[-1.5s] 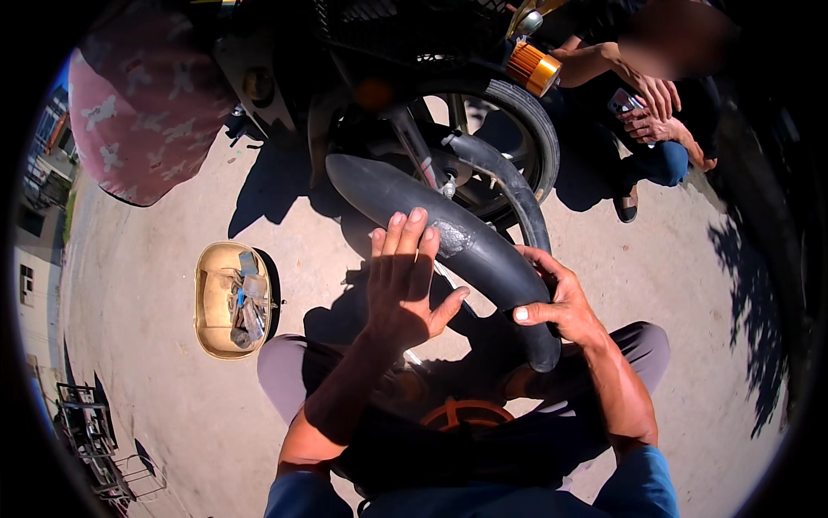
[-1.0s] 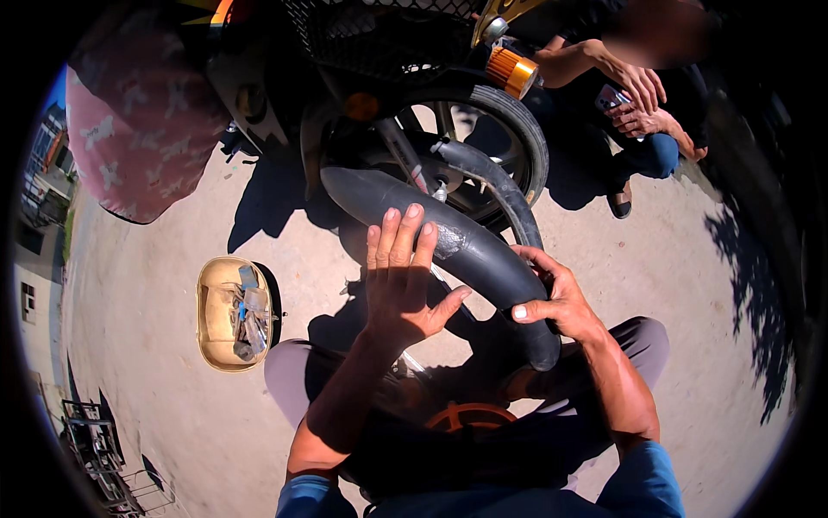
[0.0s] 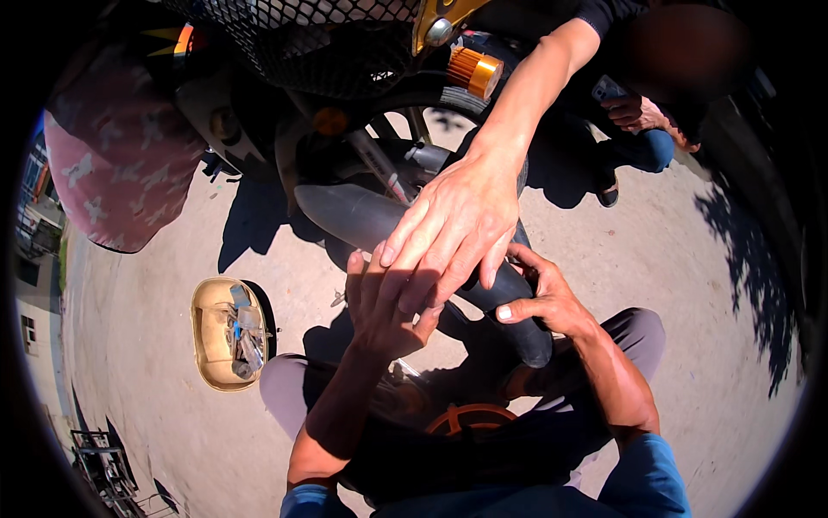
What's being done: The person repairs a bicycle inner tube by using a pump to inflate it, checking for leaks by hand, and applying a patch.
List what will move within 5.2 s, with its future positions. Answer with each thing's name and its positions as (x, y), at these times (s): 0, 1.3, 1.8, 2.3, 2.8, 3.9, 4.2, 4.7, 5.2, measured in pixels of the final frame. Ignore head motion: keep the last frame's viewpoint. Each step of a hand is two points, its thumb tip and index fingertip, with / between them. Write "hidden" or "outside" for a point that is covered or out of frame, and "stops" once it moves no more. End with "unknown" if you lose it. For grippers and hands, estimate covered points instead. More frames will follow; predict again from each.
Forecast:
black rubber inner tube: (476, 280) (468, 295) (461, 293) (436, 271) (431, 266) (433, 286) (446, 282) (455, 263) (480, 257)
left hand: (437, 297)/(428, 267) (397, 298)/(377, 290) (378, 308)/(362, 296) (400, 299)/(402, 302) (375, 249)/(418, 246) (427, 281)/(420, 238) (436, 273)/(436, 244) (444, 253)/(441, 221) (472, 257)/(472, 227)
right hand: (498, 318)/(492, 249) (475, 335)/(466, 262) (474, 338)/(466, 263) (486, 330)/(480, 258) (487, 330)/(484, 257) (451, 334)/(454, 271) (464, 333)/(466, 269) (481, 314)/(485, 258) (493, 303)/(494, 250)

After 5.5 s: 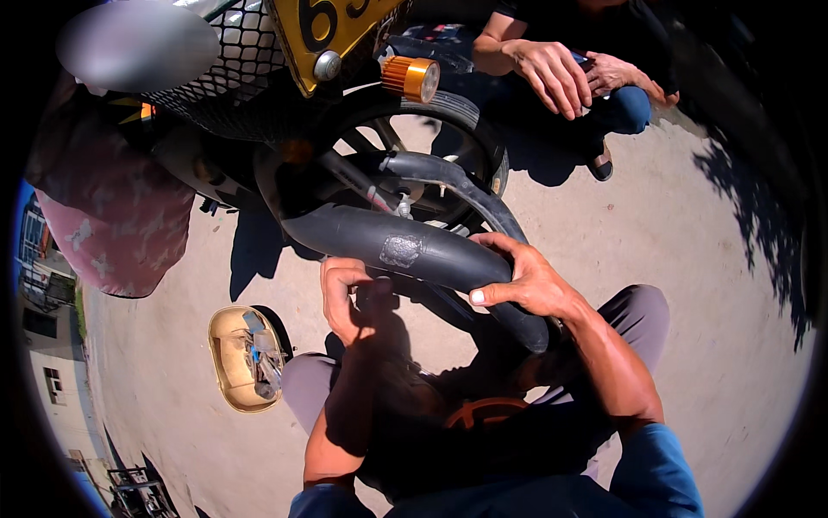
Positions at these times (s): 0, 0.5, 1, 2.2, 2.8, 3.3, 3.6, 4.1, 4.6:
black rubber inner tube: (427, 255) (404, 278) (384, 352) (381, 382) (385, 389) (381, 299) (395, 273) (405, 263) (405, 261)
left hand: (387, 274)/(374, 278) (371, 268)/(400, 263) (297, 294)/(332, 280) (277, 322)/(311, 308) (266, 315)/(304, 302) (362, 297)/(372, 280) (380, 279)/(386, 260) (383, 261)/(389, 243) (381, 269)/(387, 239)
right hand: (471, 302)/(471, 245) (449, 339)/(452, 272) (463, 411)/(447, 344) (473, 390)/(455, 371) (483, 405)/(459, 376) (465, 371)/(477, 300) (476, 342)/(490, 276) (481, 328)/(494, 266) (483, 325)/(495, 262)

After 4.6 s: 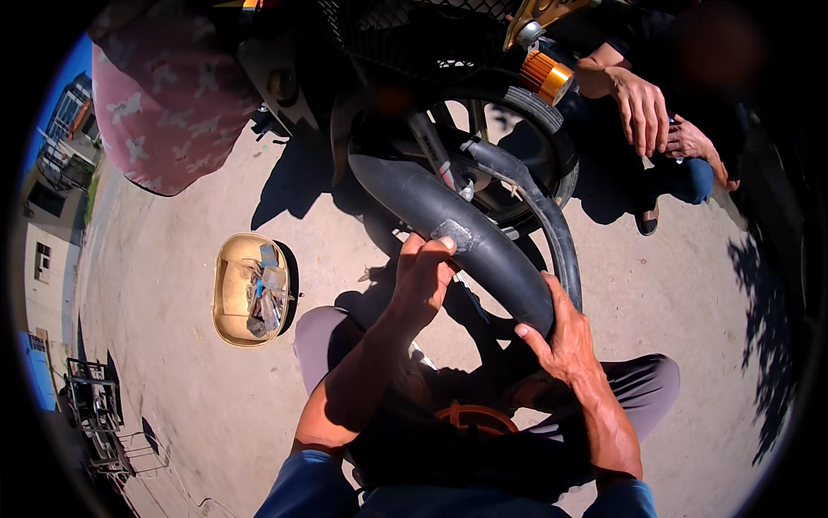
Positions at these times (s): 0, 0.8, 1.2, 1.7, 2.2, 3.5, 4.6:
black rubber inner tube: (468, 243) (483, 231) (487, 230) (496, 237) (496, 237) (482, 236) (382, 311)
left hand: (448, 243)/(459, 217) (455, 245)/(446, 231) (488, 266)/(457, 197) (493, 270)/(483, 217) (481, 264)/(477, 222) (453, 263)/(459, 239) (360, 293)/(325, 242)
right hand: (518, 329)/(548, 273) (533, 315)/(559, 265) (541, 313)/(562, 263) (541, 316)/(562, 265) (544, 313)/(564, 263) (540, 314)/(557, 262) (404, 375)/(427, 305)

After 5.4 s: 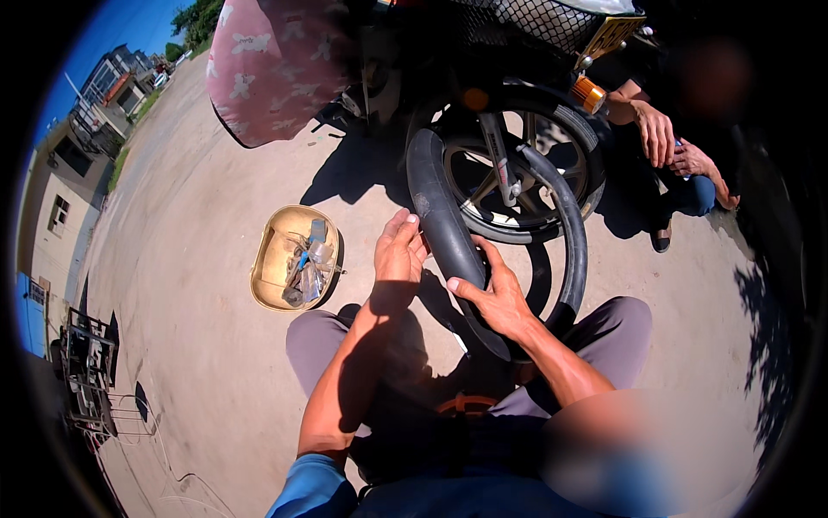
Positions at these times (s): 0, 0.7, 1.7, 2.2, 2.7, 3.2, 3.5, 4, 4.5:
black rubber inner tube: (446, 233) (474, 210) (488, 220) (482, 221) (491, 223) (499, 222) (497, 218) (493, 220) (487, 223)
left hand: (410, 218)/(407, 208) (483, 246)/(459, 208) (493, 259)/(474, 228) (486, 262)/(467, 228) (499, 260)/(477, 216) (503, 251)/(483, 214) (498, 236)/(477, 207) (487, 222)/(471, 206) (484, 226)/(468, 207)
right hand: (451, 284)/(475, 238) (471, 213)/(493, 192) (493, 229)/(507, 203) (489, 238)/(500, 209) (498, 238)/(511, 206) (508, 234)/(515, 205) (502, 255)/(517, 204) (494, 253)/(512, 210) (488, 256)/(506, 213)

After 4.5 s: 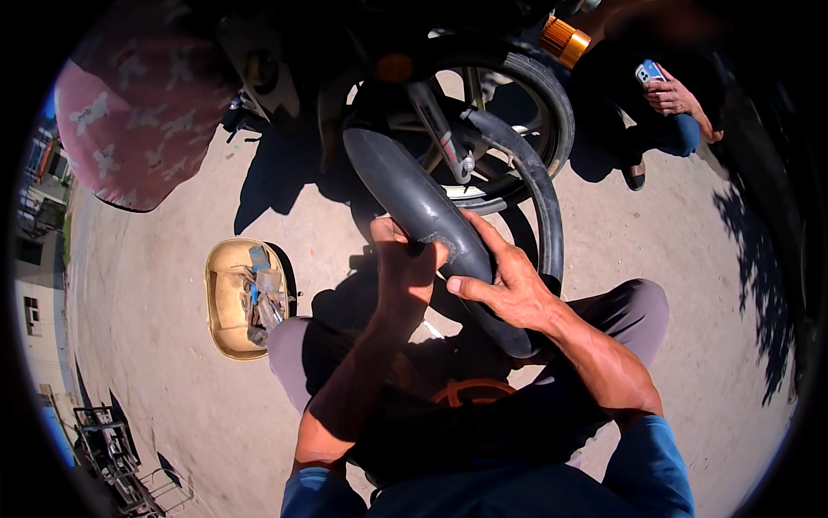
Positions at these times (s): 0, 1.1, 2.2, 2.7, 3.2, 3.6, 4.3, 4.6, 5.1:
black rubber inner tube: (444, 236) (448, 237) (438, 232) (418, 242) (420, 239) (431, 238) (450, 229) stops
left hand: (441, 242)/(415, 219) (430, 246)/(426, 228) (429, 251)/(419, 240) (417, 258)/(396, 241) (415, 249)/(418, 240) (429, 246)/(427, 229) (445, 226)/(441, 207) (435, 225)/(432, 204) (438, 229)/(440, 210)
right hand: (455, 286)/(465, 213) (457, 276)/(456, 209) (447, 288)/(451, 218) (431, 299)/(446, 221) (429, 296)/(444, 220) (441, 292)/(454, 220) (466, 274)/(465, 203) (453, 279)/(450, 202) (458, 282)/(455, 205)

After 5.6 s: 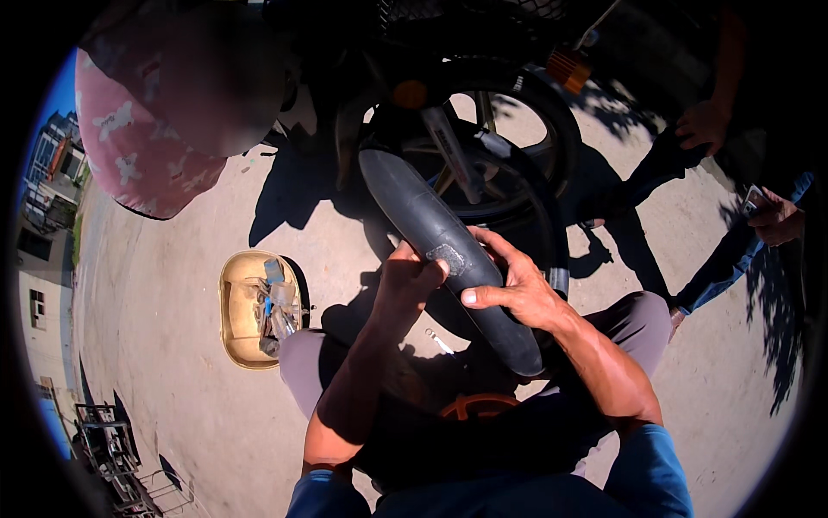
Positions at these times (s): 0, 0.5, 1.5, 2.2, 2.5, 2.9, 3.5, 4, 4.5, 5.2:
black rubber inner tube: (448, 254) (444, 258) (446, 257) (442, 256) (447, 249) (462, 230) (468, 248) (464, 249) (461, 249) (456, 248)
left hand: (444, 264)/(448, 240) (441, 265)/(447, 241) (442, 270)/(442, 242) (442, 257)/(441, 237) (426, 237)/(444, 235) (453, 232)/(457, 221) (456, 244)/(458, 229) (466, 256)/(456, 224) (461, 268)/(450, 231) (459, 256)/(432, 229)
right hand: (464, 301)/(468, 231) (458, 305)/(464, 236) (446, 300)/(459, 241) (448, 287)/(454, 238) (459, 274)/(465, 224) (465, 242)/(477, 221) (482, 263)/(478, 226) (462, 290)/(472, 222) (461, 290)/(467, 223) (455, 295)/(459, 224)

